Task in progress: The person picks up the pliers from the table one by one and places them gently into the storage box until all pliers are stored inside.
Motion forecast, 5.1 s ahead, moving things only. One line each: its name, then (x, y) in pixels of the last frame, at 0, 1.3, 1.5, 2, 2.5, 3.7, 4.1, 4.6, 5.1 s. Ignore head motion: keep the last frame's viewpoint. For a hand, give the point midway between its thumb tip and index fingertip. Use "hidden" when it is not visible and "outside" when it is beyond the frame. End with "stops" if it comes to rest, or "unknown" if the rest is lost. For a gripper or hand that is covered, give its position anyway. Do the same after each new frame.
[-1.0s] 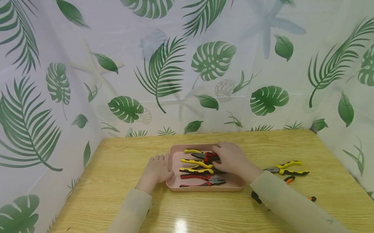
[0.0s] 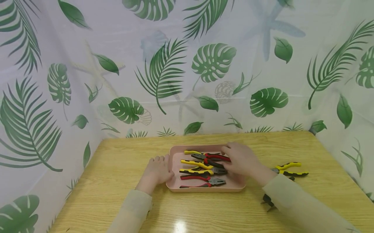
right hand: (226, 156) (238, 153) (240, 154) (243, 154) (245, 154) (255, 156) (259, 158) (261, 160) (266, 164)

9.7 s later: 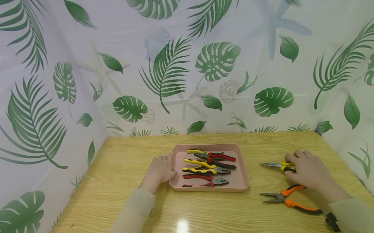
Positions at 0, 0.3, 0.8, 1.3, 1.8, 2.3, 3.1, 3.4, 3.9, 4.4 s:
yellow and black needle-nose pliers: (286, 167) (284, 166) (283, 165) (281, 165) (276, 163) (272, 162) (265, 161) (260, 162) (254, 163) (250, 165)
right hand: (283, 163) (282, 162) (280, 161) (278, 160) (273, 158) (269, 157) (262, 157) (258, 158) (253, 159) (250, 160)

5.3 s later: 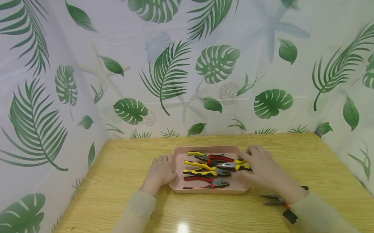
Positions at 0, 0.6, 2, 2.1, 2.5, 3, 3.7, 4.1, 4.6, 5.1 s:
yellow and black needle-nose pliers: (240, 166) (233, 167) (223, 174) (222, 175) (220, 179) stops
right hand: (238, 159) (235, 163) (227, 169) (227, 169) (225, 171) (224, 174) (225, 171) (226, 172) (227, 171) (231, 170)

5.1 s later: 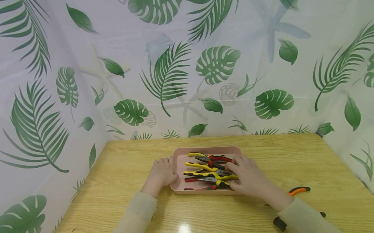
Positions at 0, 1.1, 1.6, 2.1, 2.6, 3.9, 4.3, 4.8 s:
right hand: (231, 171) (238, 173) (241, 173) (246, 173) (249, 174) (265, 175) (269, 177) (273, 178)

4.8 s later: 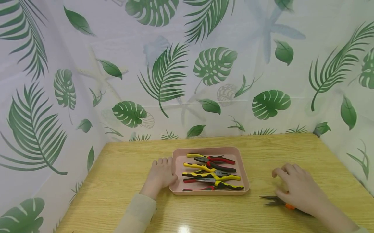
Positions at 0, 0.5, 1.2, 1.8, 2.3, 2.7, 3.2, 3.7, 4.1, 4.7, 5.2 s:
right hand: (272, 178) (275, 182) (277, 186) (280, 188) (280, 191) (282, 194) (282, 194) (283, 194) (283, 194) (282, 193) (280, 192)

